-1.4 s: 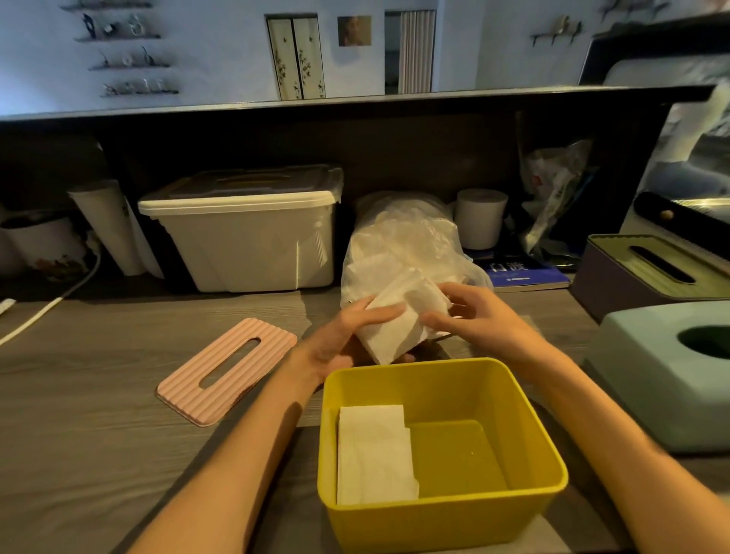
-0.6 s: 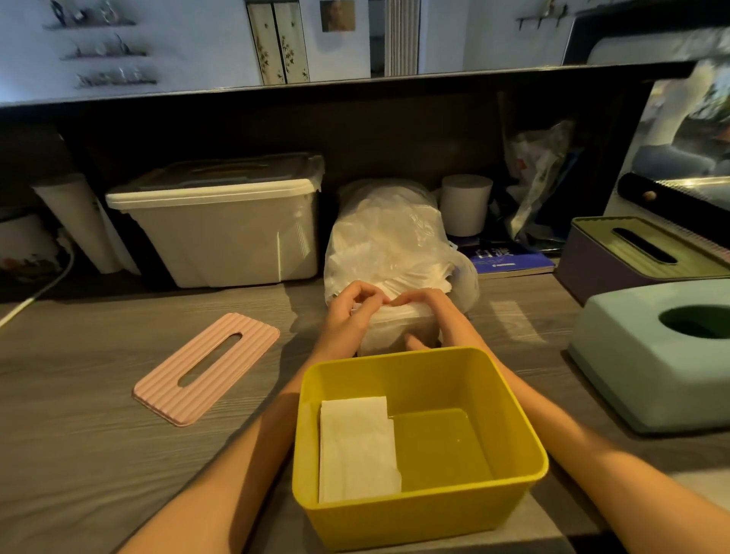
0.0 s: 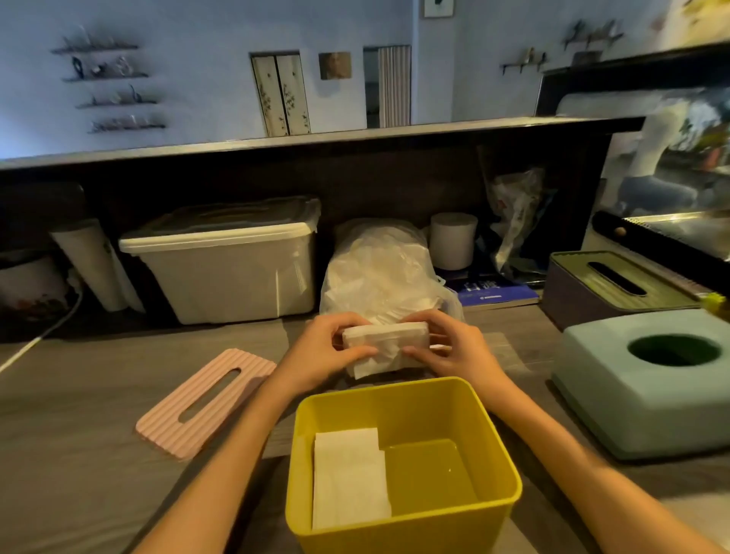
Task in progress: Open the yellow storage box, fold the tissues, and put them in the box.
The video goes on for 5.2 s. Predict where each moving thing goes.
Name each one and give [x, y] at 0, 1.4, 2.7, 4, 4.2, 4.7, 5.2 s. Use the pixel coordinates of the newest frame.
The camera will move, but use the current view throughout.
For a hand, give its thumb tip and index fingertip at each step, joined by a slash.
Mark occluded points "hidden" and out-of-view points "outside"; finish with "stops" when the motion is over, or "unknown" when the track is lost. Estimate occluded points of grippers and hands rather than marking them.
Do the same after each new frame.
bunch of white folded tissues: [386, 346] [429, 450] [433, 466] stops
left hand: [374, 350]/[376, 330] [383, 455]/[416, 469] [356, 308]/[368, 313] [362, 291]/[402, 306] [361, 296]/[394, 307] [368, 294]/[407, 315] [383, 345]/[374, 328]
right hand: [404, 352]/[402, 323] [427, 430]/[400, 401] [400, 338]/[375, 312] [412, 294]/[411, 295] [416, 285]/[411, 276] [389, 320]/[398, 294] [399, 339]/[398, 319]

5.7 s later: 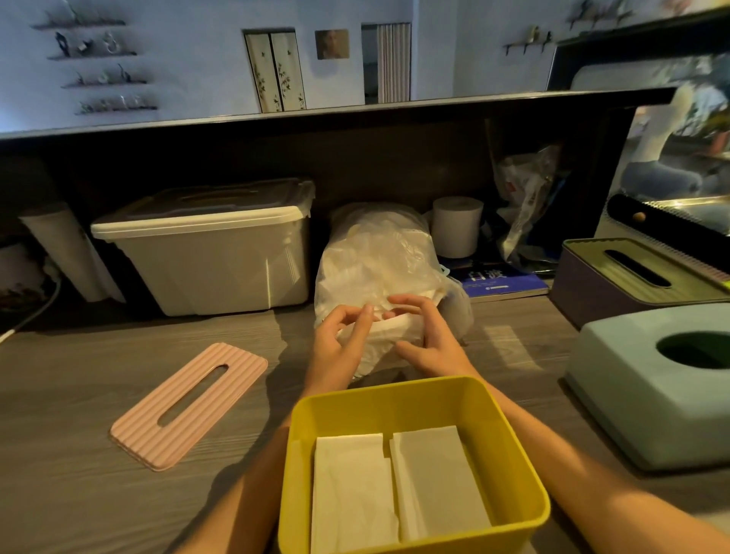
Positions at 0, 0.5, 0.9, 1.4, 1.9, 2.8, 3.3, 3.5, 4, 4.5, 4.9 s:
bunch of white folded tissues: [381, 338] [380, 343] [375, 342] [377, 340] [372, 335] [380, 314] [431, 419] [449, 457] [444, 474] stops
left hand: [369, 307]/[374, 316] [354, 307]/[362, 314] [390, 326]/[376, 324] [387, 348]/[391, 316] [383, 328]/[394, 336] [384, 304]/[384, 287] [422, 414]/[411, 394] [431, 452]/[439, 448] [410, 448]/[410, 452] [350, 302]/[366, 317] [363, 295]/[369, 280]
right hand: [387, 347]/[390, 300] [382, 347]/[386, 297] [391, 345]/[385, 302] [399, 307]/[391, 298] [441, 234]/[432, 228] [403, 279]/[401, 279] [436, 344]/[433, 339] [439, 392]/[445, 370] [429, 415]/[427, 398] [427, 321]/[419, 309] [398, 331]/[400, 292]

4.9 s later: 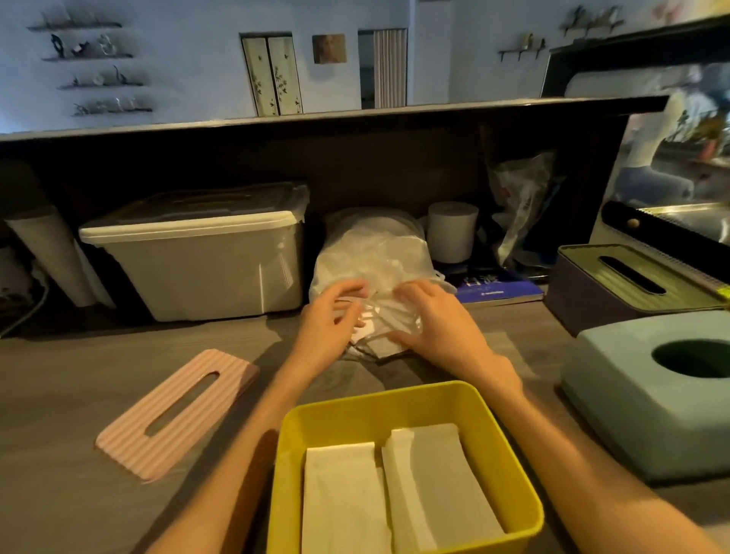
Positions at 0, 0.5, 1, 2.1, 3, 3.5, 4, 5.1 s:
bunch of white folded tissues: [384, 318] [386, 318] [408, 297] [378, 337] [380, 341] [388, 347] [384, 351] [360, 289]
left hand: [357, 301]/[363, 285] [346, 301]/[355, 290] [349, 286]/[364, 294] [361, 298]/[401, 310] [383, 308]/[402, 322] [388, 348]/[382, 325] [366, 316]/[374, 321] [354, 287]/[354, 266]
right hand: [393, 338]/[395, 298] [415, 312]/[398, 291] [418, 281]/[408, 272] [395, 309]/[393, 295] [393, 318]/[398, 290] [411, 358]/[407, 328] [396, 360]/[394, 294] [381, 254]/[373, 260]

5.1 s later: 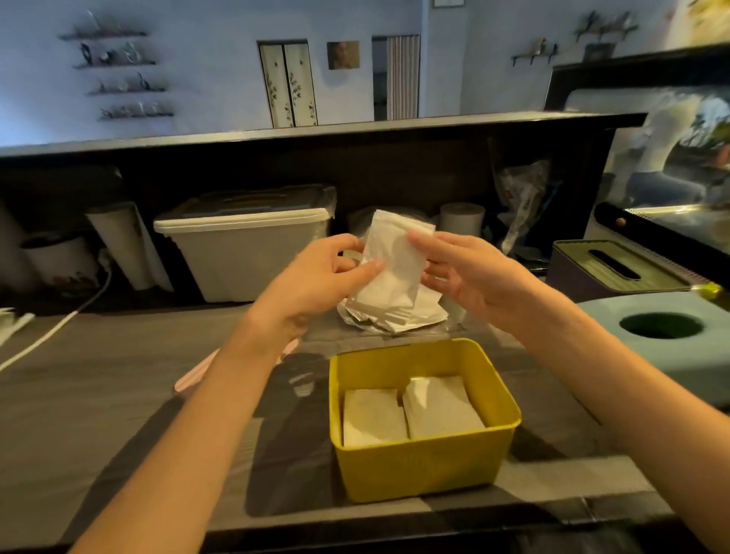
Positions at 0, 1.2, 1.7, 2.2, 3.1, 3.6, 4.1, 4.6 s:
bunch of white folded tissues: [391, 263] [373, 410] [382, 409] stops
bunch of white folded tissues: hidden hidden hidden hidden [399, 302] [394, 296] [382, 295] [389, 306]
left hand: [386, 262]/[385, 248] [373, 391]/[379, 390] [355, 298]/[359, 303] [380, 286]/[387, 281] [364, 284]/[375, 285] [396, 276]/[397, 283] [367, 275]/[380, 276] [393, 298]/[376, 282]
right hand: [407, 239]/[398, 245] [381, 402]/[398, 401] [413, 301]/[408, 311] [401, 333]/[387, 292] [422, 294]/[405, 282] [407, 280]/[395, 290] [429, 267]/[416, 278] [440, 269]/[425, 272]

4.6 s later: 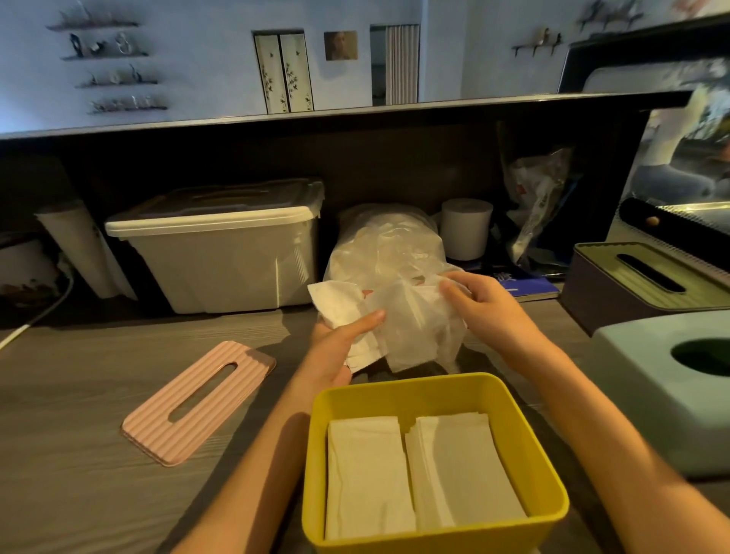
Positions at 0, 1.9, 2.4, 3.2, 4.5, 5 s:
bunch of white folded tissues: [382, 323] [393, 337] [397, 337] [400, 343] [398, 342] [395, 337]
left hand: [386, 315]/[367, 294] [383, 294]/[409, 317] [381, 289]/[421, 311] [392, 315]/[391, 320] [379, 310]/[377, 311] [377, 302]/[378, 308]
right hand: [443, 280]/[425, 283] [428, 296]/[412, 272] [400, 309]/[403, 281] [417, 352]/[410, 305] [412, 342]/[403, 304] [402, 346]/[399, 301]

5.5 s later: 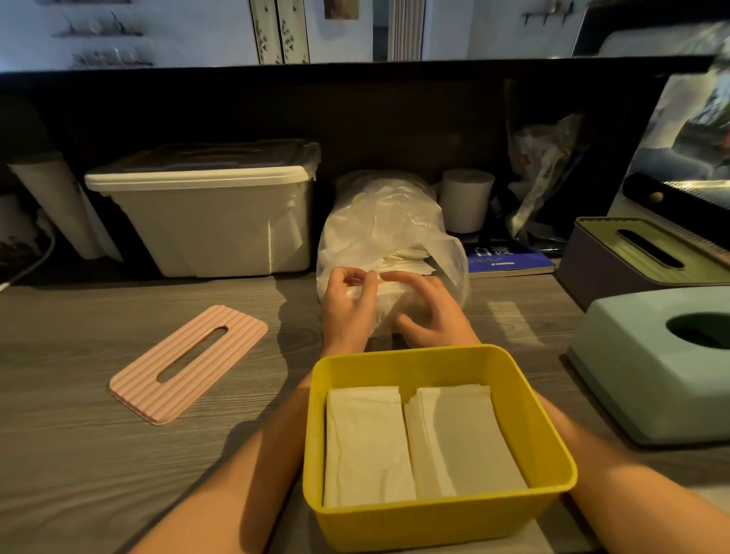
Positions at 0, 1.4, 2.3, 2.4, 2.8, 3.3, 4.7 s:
bunch of white folded tissues: [389, 306] [467, 386] [465, 425] stops
bunch of white folded tissues: hidden hidden hidden hidden [391, 300] [381, 287] [403, 290]
left hand: [370, 268]/[366, 273] [459, 386]/[449, 376] [408, 296]/[409, 307] [376, 275]/[383, 285] [380, 297]/[385, 298] [358, 275]/[363, 286] [385, 314]/[385, 290]
right hand: [394, 318]/[386, 273] [479, 321]/[467, 315] [445, 294]/[435, 289] [421, 306]/[410, 299] [408, 316]/[390, 285] [404, 296]/[389, 292] [425, 249]/[413, 237]

